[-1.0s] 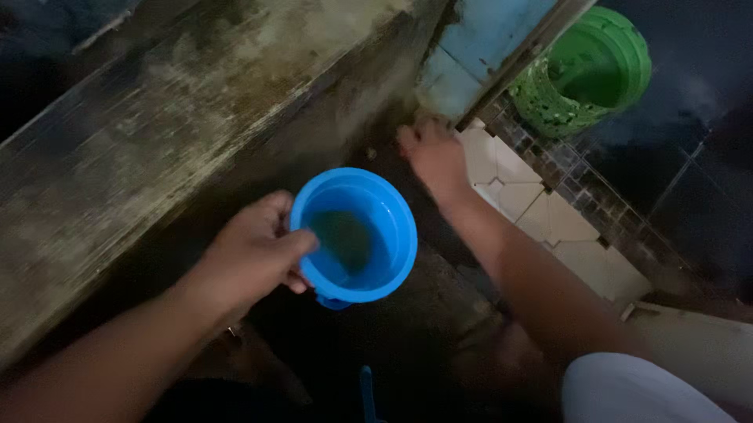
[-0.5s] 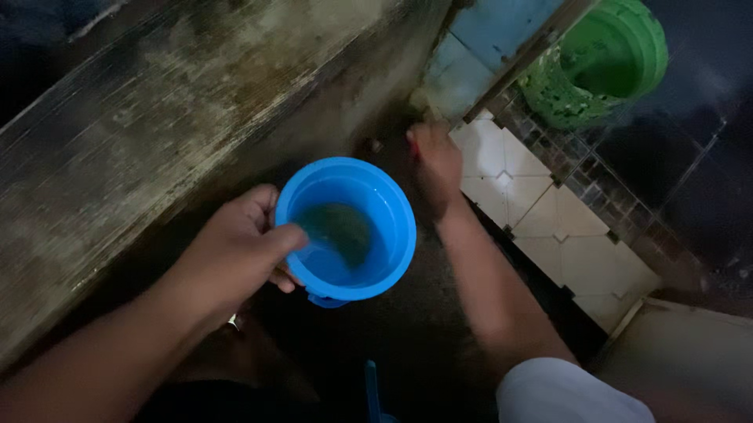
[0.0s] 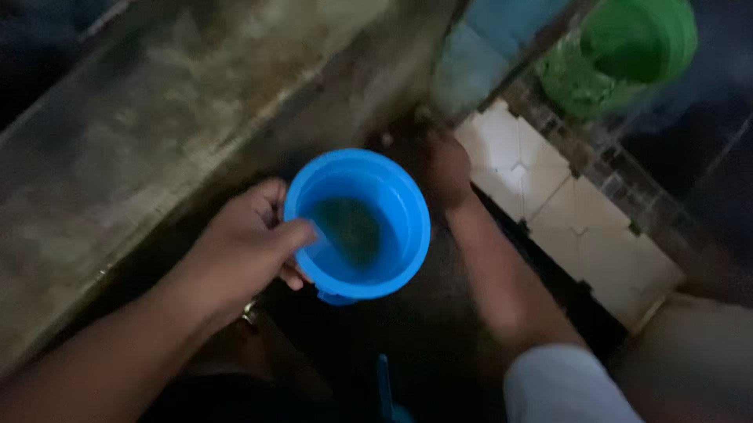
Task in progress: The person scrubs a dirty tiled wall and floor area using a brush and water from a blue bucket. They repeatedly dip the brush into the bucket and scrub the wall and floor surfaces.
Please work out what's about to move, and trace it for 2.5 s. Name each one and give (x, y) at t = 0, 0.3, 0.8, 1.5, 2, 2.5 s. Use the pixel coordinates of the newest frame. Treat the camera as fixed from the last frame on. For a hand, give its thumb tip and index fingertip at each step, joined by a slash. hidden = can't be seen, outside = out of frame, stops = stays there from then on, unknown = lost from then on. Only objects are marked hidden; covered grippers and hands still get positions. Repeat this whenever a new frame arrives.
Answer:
small blue bucket: (356, 226) (356, 226) (359, 220) (351, 231) (350, 236) (346, 247)
red scrub brush: (431, 141) (449, 151) (433, 140) (469, 136) (417, 126) (458, 125)
left hand: (321, 225)/(312, 225) (319, 223)/(312, 222) (324, 219)/(316, 217) (319, 225)/(309, 227) (315, 229)/(306, 228) (307, 243)/(301, 238)
right hand: (430, 142)/(428, 132) (439, 140)/(439, 135) (435, 141)/(437, 140) (460, 118)/(458, 111) (414, 123)/(418, 116) (450, 112)/(451, 105)

